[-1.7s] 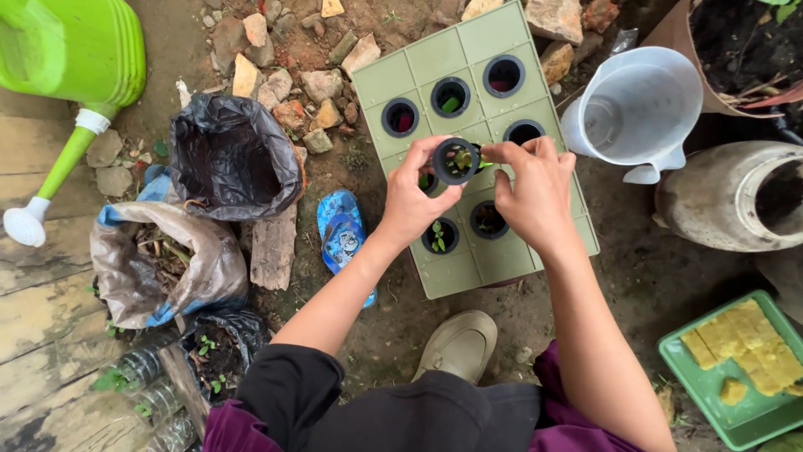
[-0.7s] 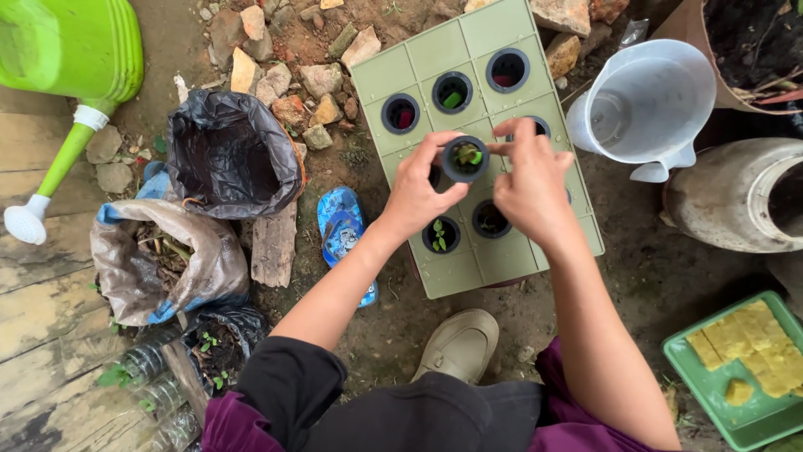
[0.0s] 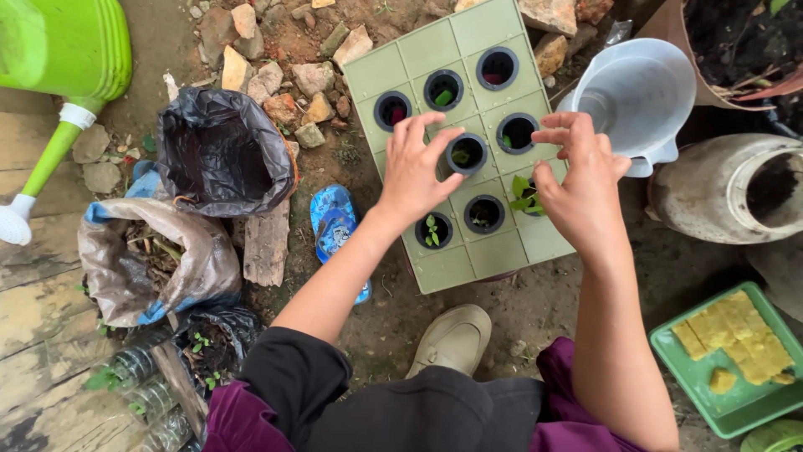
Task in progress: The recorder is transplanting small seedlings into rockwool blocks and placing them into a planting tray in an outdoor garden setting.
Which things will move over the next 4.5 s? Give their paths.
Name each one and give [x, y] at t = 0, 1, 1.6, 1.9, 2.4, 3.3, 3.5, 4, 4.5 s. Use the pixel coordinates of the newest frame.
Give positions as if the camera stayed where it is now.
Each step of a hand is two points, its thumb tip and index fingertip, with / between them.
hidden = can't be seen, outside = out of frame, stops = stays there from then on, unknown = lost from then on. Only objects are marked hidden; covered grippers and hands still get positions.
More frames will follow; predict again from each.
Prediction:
black net pot with seedling: [465, 153] [516, 129] stops
yellow rockwool cube: [723, 383] [723, 383] [723, 383] [761, 362] outside outside outside outside outside
yellow rockwool cube: [720, 377] [720, 377] [720, 377] [760, 403] outside outside outside outside outside
left hand: [460, 172]/[461, 130] outside [801, 385]/outside [752, 348]/[796, 357] outside outside outside outside outside
right hand: [540, 169]/[546, 126] outside outside outside outside outside outside outside outside

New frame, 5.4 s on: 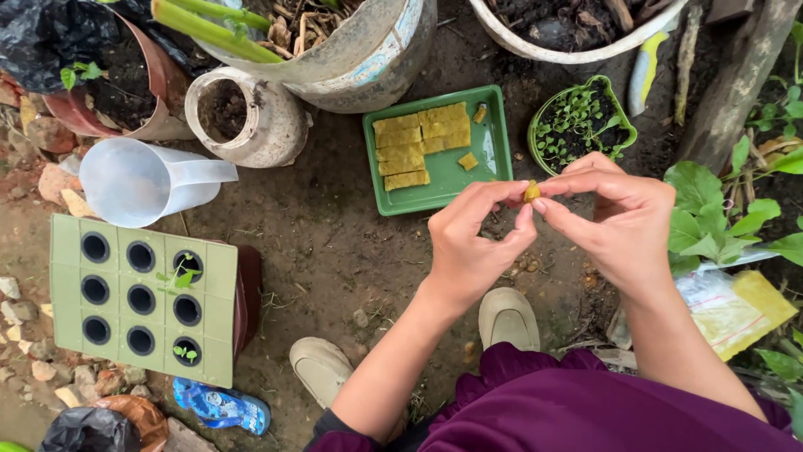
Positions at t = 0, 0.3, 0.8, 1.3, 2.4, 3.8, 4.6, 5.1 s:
yellow rockwool cube: [531, 192] [527, 195] [523, 195] [520, 198] [519, 196] [497, 194] stops
left hand: [528, 213]/[522, 183] [524, 209]/[521, 188] [515, 211]/[516, 193] [511, 213]/[511, 195] [509, 203]/[514, 182] [497, 199]/[495, 185] stops
right hand: [540, 211]/[546, 189] [535, 214]/[541, 192] [533, 211]/[535, 193] [524, 218]/[529, 190] [568, 187]/[580, 169] [573, 158]/[556, 140] [556, 134]/[565, 127] [572, 145]/[576, 141]

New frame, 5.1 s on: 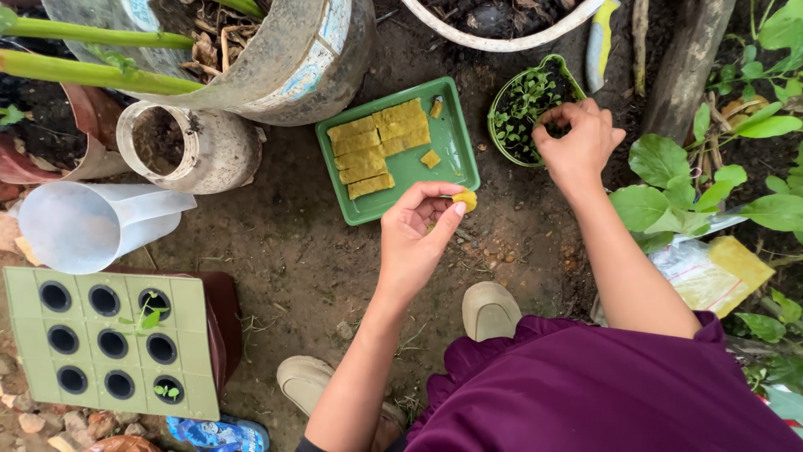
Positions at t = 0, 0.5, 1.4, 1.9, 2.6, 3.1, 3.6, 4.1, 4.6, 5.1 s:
right hand: [542, 129]/[546, 125] [560, 98]/[552, 94] [564, 120]/[560, 112] [547, 128]/[559, 114] [550, 125]/[546, 114] [562, 101]/[558, 97] [544, 105]/[546, 105] [533, 120]/[538, 115] [531, 107]/[534, 110] [539, 120]/[542, 116]

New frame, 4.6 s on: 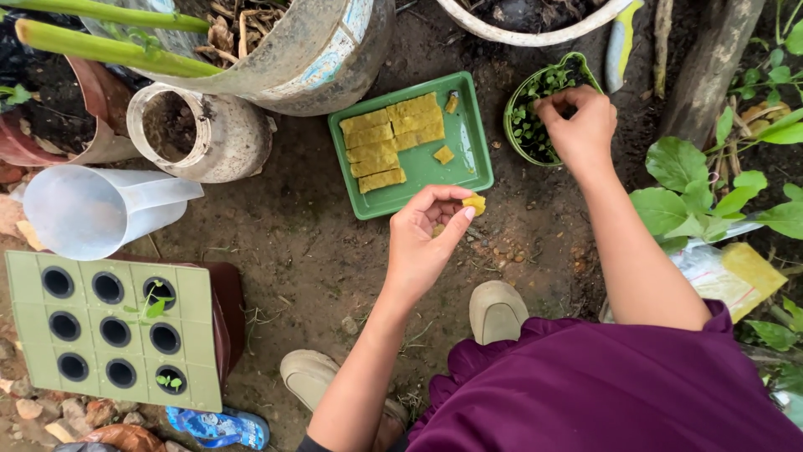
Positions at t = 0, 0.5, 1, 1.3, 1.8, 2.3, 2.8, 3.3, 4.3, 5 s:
yellow rockwool cube: [474, 205] [474, 204] [482, 200] [526, 196] [542, 204] [541, 203] [537, 195] [542, 205] [552, 219] [556, 226]
small green seedling: hidden hidden [599, 102] [592, 211] [575, 208] [606, 201] [572, 211] [572, 207] [572, 224] [571, 238]
left hand: [475, 212]/[473, 195] [475, 212]/[473, 195] [479, 212]/[477, 189] [520, 216]/[509, 191] [539, 227]/[524, 211] [541, 229]/[526, 206] [534, 223]/[523, 207] [543, 233]/[531, 216] [550, 252]/[542, 234] [547, 263]/[537, 223]
right hand: [543, 106]/[546, 109] [550, 120]/[553, 116] [599, 113]/[605, 106] [570, 224]/[580, 202] [568, 230]/[588, 212] [589, 213]/[609, 194] [561, 222]/[581, 204] [567, 218]/[589, 205] [576, 226]/[591, 210] [591, 249]/[587, 222]

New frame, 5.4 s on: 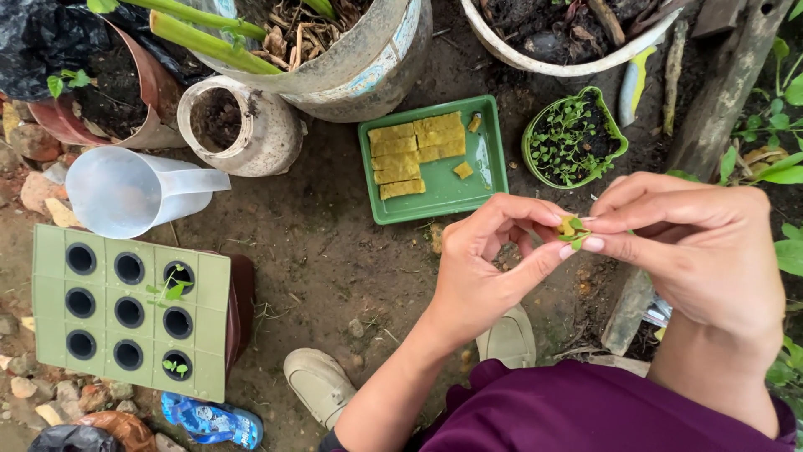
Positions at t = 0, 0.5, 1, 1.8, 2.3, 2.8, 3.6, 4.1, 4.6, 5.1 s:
yellow rockwool cube: [570, 227] [551, 229] [558, 222] [559, 224] [462, 234] [58, 411] [196, 347] [198, 349] stops
small green seedling: [576, 234] [563, 234] [567, 228] [568, 227] [474, 233] [39, 423] hidden hidden hidden [190, 358]
left hand: [563, 257]/[554, 224] [552, 250]/[544, 201] [549, 238]/[549, 211] [560, 255]/[547, 202] [452, 259]/[467, 205] [68, 428]/[45, 425] [188, 352]/[175, 338] [201, 349]/[182, 326] [214, 343]/[193, 322] [197, 353]/[173, 350]
right hand: [592, 247]/[598, 225] [585, 263]/[586, 215] [581, 227]/[582, 215] [581, 235]/[588, 213] [564, 246]/[566, 187] [273, 387]/[265, 368] [225, 359]/[216, 345] [224, 379]/[215, 362] [224, 395]/[211, 375] [235, 390]/[222, 364]

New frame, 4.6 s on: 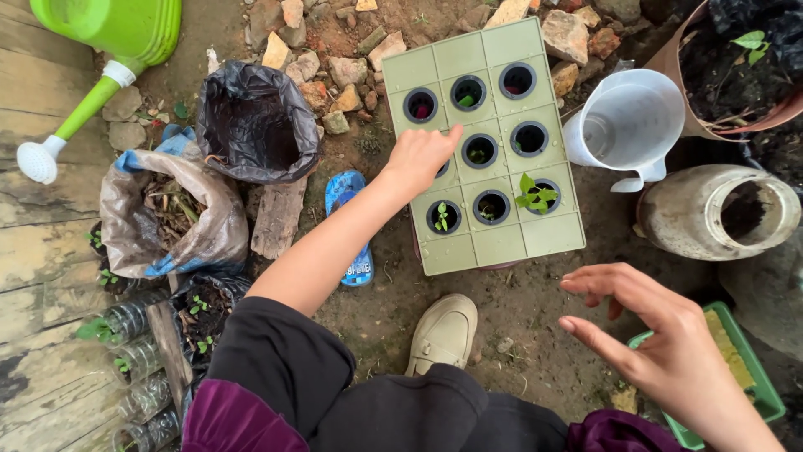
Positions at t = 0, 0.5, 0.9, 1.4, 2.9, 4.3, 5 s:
yellow rockwool cube: hidden hidden hidden hidden hidden [734, 398] outside
left hand: [426, 157]/[447, 128] [430, 157]/[434, 135] [454, 202]/[436, 184] [460, 202]/[434, 187] [449, 185]/[440, 194] [732, 404]/[747, 403] outside
right hand: [564, 332]/[564, 298] [579, 347]/[583, 308] [593, 342]/[600, 299] [590, 343]/[598, 308] [742, 394]/[739, 375] outside outside

